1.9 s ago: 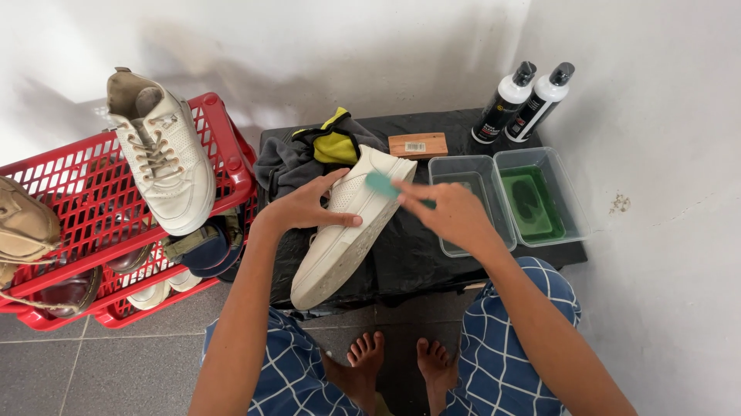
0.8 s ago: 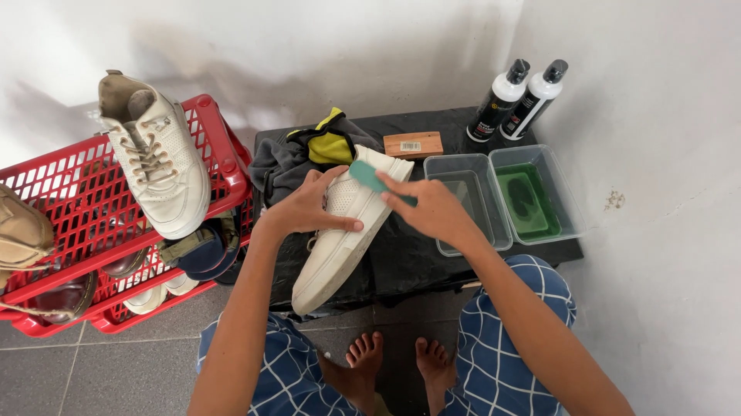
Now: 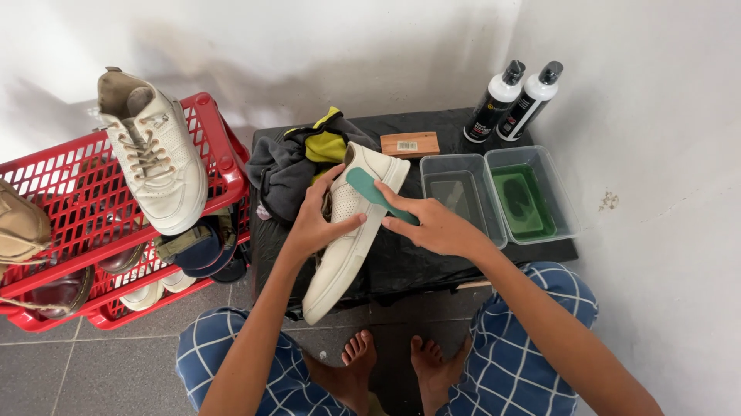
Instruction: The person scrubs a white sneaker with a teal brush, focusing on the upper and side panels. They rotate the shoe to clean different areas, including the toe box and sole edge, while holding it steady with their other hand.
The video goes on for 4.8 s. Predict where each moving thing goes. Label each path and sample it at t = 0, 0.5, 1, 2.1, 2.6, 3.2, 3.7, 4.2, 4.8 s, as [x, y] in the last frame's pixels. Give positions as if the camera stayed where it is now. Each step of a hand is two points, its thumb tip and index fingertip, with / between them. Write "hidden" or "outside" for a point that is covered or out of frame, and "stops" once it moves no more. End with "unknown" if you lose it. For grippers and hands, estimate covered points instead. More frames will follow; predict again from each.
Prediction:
teal scrub brush: [380, 195] [392, 199] [395, 201] [384, 200] [383, 205] [393, 186] [394, 202] [392, 190] [393, 191]
left hand: [366, 216]/[344, 164] [366, 217]/[349, 174] [372, 222]/[353, 178] [369, 221]/[344, 176] [373, 228]/[354, 185] stops
right hand: [386, 218]/[381, 183] [403, 225]/[394, 183] [407, 226]/[397, 185] [402, 215]/[380, 179] [396, 213]/[376, 194] [402, 195]/[384, 172] [405, 206]/[387, 190] [403, 199]/[389, 180] [400, 200]/[385, 180]

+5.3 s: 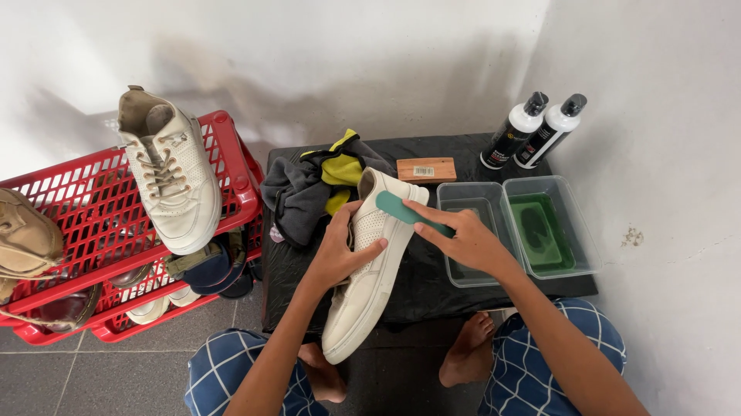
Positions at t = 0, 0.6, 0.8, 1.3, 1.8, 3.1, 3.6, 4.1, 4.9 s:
teal scrub brush: [411, 214] [419, 211] [421, 212] [421, 215] [418, 231] [424, 226] [421, 219] [407, 252] [401, 242]
left hand: [387, 243]/[365, 205] [383, 241]/[365, 206] [380, 241]/[364, 206] [373, 238]/[361, 204] [376, 239]/[362, 203] [376, 238]/[363, 205] [357, 216]/[362, 205] stops
right hand: [422, 224]/[406, 202] [428, 222]/[413, 200] [429, 221]/[414, 201] [432, 223]/[416, 206] [429, 239]/[412, 224] [435, 232]/[419, 216] [431, 228]/[414, 211] [418, 260]/[400, 246] [411, 251]/[394, 235]

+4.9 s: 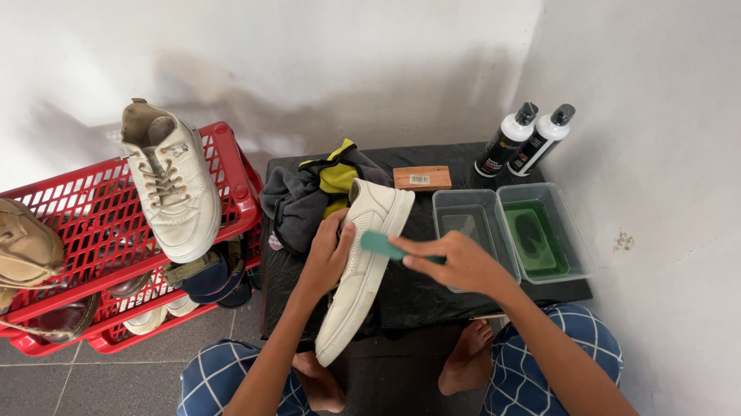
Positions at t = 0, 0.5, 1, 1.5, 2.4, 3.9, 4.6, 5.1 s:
teal scrub brush: [397, 248] [383, 245] [392, 237] [395, 214] [387, 209] [401, 212] [420, 199] [433, 189]
left hand: [351, 222]/[352, 213] [346, 222]/[353, 213] [346, 220]/[352, 210] [341, 219]/[353, 210] [349, 221]/[329, 187] [344, 217]/[337, 190] [389, 249]/[361, 191] [395, 247]/[376, 179]
right hand: [407, 257]/[391, 242] [394, 259]/[377, 235] [403, 254]/[391, 220] [402, 229]/[398, 200] [400, 222]/[390, 203] [413, 226]/[400, 213] [431, 213]/[420, 189] [446, 213]/[439, 188]

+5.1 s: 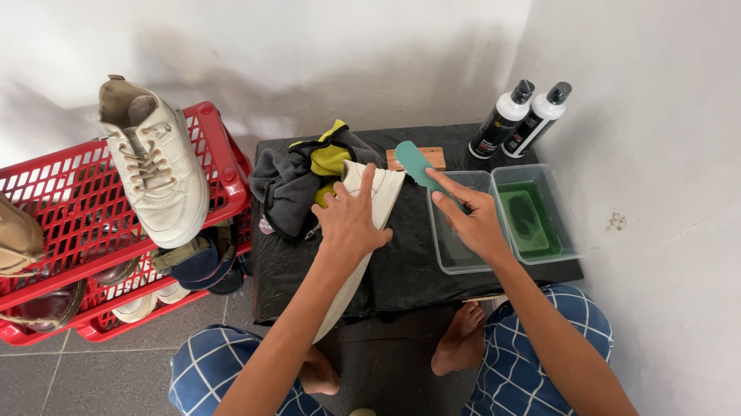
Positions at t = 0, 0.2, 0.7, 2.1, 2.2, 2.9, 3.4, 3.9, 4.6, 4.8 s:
white sneaker: [355, 248] [354, 249] [392, 183] [381, 256] [380, 249] [311, 223] [303, 216] [346, 266] [340, 250] [304, 228]
teal scrub brush: [425, 172] [429, 174] [464, 151] [407, 234] [415, 225] [428, 177] [403, 193] [405, 184] [417, 200] [425, 198]
left hand: [388, 233]/[367, 164] [383, 225]/[365, 172] [387, 226]/[355, 130] [353, 245]/[352, 257] [351, 242]/[340, 248] [314, 242]/[286, 217] [317, 250]/[290, 223] [308, 300]/[283, 274] [336, 258]/[311, 225] [339, 258]/[314, 224]
right hand: [438, 196]/[431, 170] [441, 198]/[436, 171] [474, 184]/[476, 149] [405, 280]/[416, 273] [405, 264]/[430, 266] [422, 197]/[420, 218] [406, 212]/[398, 197] [408, 202]/[395, 188] [403, 201]/[385, 190] [411, 204]/[395, 185]

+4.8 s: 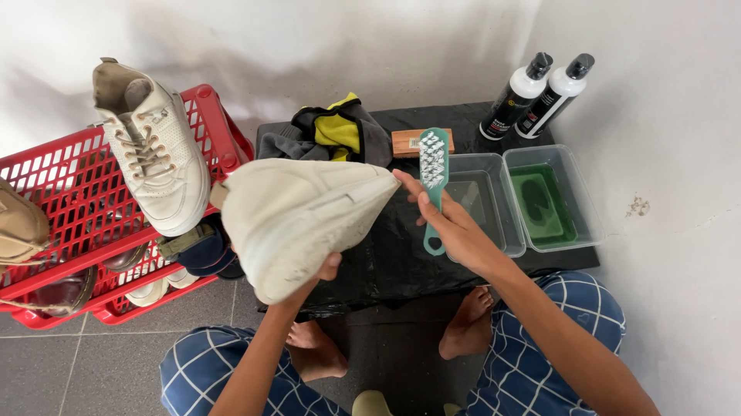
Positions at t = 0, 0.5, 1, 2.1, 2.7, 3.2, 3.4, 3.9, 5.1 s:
white sneaker: [307, 217] [324, 227] [323, 237] [335, 228] [333, 225] [337, 230] [339, 232] [342, 229] [343, 227]
teal scrub brush: [433, 185] [404, 189] [388, 212] [425, 164] [427, 174] [429, 168] [439, 157] [350, 225] [354, 232]
left hand: [343, 248]/[318, 213] [336, 271]/[328, 246] [292, 268]/[279, 228] [304, 191]/[287, 206] [312, 190]/[299, 206] [320, 190]/[307, 199] [324, 196]/[312, 198] [325, 188]/[316, 194] [312, 184]/[302, 179]
right hand: [419, 191]/[401, 172] [404, 200]/[391, 176] [395, 220]/[374, 193] [434, 177]/[416, 155] [437, 181]/[419, 184] [436, 179]/[430, 190] [446, 173]/[434, 165] [365, 252]/[344, 222] [375, 252]/[352, 228]

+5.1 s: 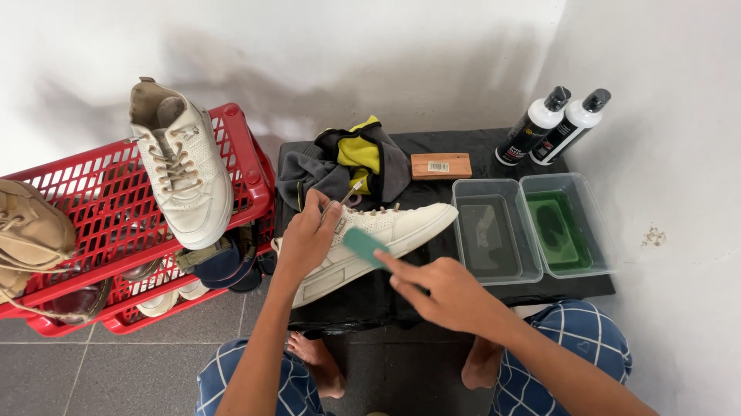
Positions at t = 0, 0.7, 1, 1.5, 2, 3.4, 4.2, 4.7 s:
teal scrub brush: [376, 254] [373, 262] [379, 254] [378, 254] [419, 222] [432, 217] [439, 214] [426, 226]
left hand: [335, 204]/[323, 197] [333, 206]/[333, 214] [334, 210]/[328, 217] stops
right hand: [397, 275]/[375, 250] [391, 288]/[369, 266] [391, 289]/[374, 249] [390, 283]/[374, 246] [427, 247]/[419, 212] [439, 232]/[427, 209] [452, 225]/[438, 205] [442, 234]/[433, 222]

